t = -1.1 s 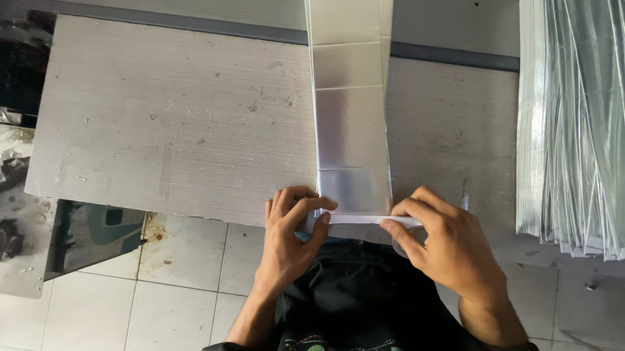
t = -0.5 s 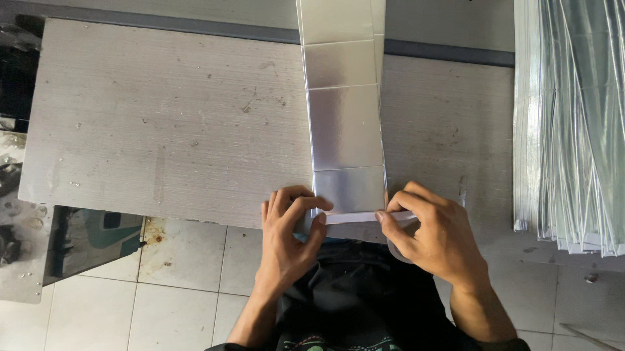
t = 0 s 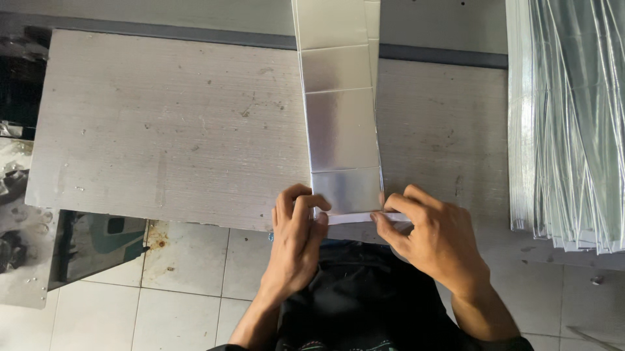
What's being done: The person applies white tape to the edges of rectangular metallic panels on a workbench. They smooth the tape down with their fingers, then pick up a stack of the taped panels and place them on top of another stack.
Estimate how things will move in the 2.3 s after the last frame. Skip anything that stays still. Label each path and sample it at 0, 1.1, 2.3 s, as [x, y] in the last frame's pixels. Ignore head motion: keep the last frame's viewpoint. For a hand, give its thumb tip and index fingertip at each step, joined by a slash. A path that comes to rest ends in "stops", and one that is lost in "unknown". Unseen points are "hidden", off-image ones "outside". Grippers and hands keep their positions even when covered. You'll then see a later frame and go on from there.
rectangular metallic panel: [339, 95] [336, 97] [431, 87]
white tape roll: [401, 232] [422, 282] [462, 287]
left hand: [320, 217]/[327, 207] [373, 208]/[382, 167] [450, 221]/[477, 191]
right hand: [376, 217]/[388, 212] [418, 273]/[438, 292] [483, 288]/[472, 288]

